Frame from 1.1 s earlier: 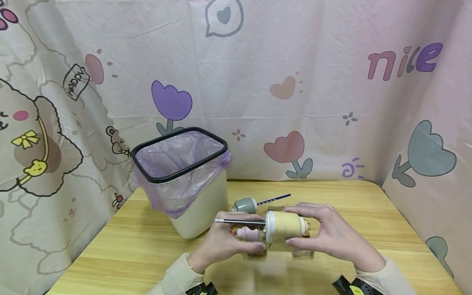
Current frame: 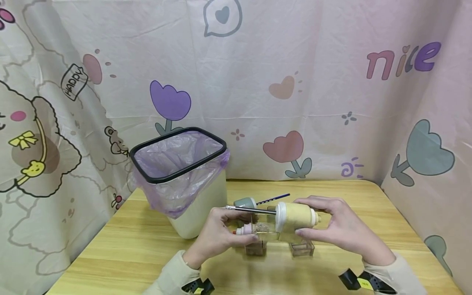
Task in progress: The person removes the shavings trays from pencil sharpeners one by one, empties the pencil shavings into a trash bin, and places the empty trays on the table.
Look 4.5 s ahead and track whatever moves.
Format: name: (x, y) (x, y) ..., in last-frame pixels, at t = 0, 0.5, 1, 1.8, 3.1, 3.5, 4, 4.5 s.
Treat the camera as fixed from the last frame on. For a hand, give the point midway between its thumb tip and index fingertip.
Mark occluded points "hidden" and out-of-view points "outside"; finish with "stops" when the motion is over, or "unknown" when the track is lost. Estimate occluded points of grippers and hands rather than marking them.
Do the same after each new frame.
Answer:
yellow pencil sharpener with black pencil: (295, 219) (302, 212) (312, 203) (329, 201) (334, 207) (336, 207) stops
clear yellowish shavings tray: (265, 228) (264, 225) (263, 225) (261, 221) (257, 217) (256, 216) stops
left hand: (253, 232) (253, 228) (251, 228) (250, 225) (245, 220) (244, 219) stops
right hand: (291, 220) (298, 213) (310, 204) (327, 204) (336, 208) (337, 211) stops

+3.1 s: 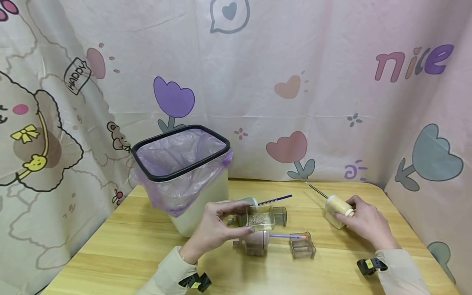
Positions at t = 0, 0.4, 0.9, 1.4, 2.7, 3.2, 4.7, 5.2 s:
yellow pencil sharpener with black pencil: (337, 210) (339, 211) (341, 212) (342, 213) (345, 220) stops
clear yellowish shavings tray: (260, 218) (259, 217) (258, 215) (257, 215) (236, 196) (213, 176) (145, 154) (148, 152)
left hand: (247, 221) (247, 220) (245, 218) (244, 217) (222, 200) (197, 181) (125, 155) (133, 152)
right hand: (338, 211) (340, 213) (343, 214) (343, 213) (312, 184) (282, 171) (226, 152) (217, 150)

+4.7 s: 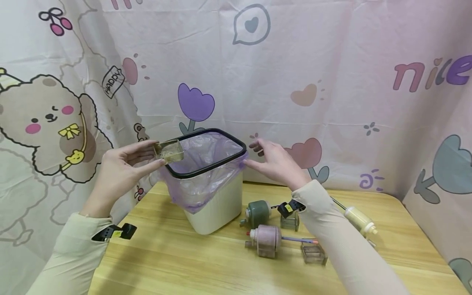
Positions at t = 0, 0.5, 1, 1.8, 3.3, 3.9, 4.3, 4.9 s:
clear yellowish shavings tray: (170, 152) (172, 151) (176, 148) (182, 148) (190, 148) (192, 145) hidden hidden
left hand: (153, 153) (160, 150) (165, 148) (174, 147) (180, 148) stops
right hand: (242, 154) (234, 152) stops

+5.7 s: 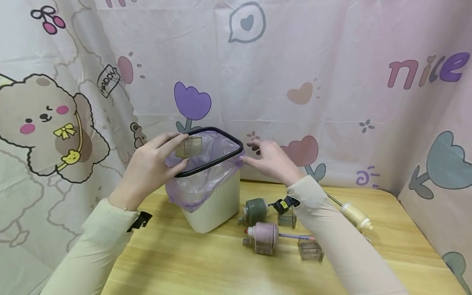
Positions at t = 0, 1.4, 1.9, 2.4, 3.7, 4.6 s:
clear yellowish shavings tray: (189, 147) (264, 194) (285, 210) (308, 230) (298, 262) (311, 262)
left hand: (180, 149) (254, 196) (277, 208) (299, 228) (293, 266) (301, 270)
right hand: (239, 151) (322, 179) (332, 191) (342, 198) (338, 196) (334, 196)

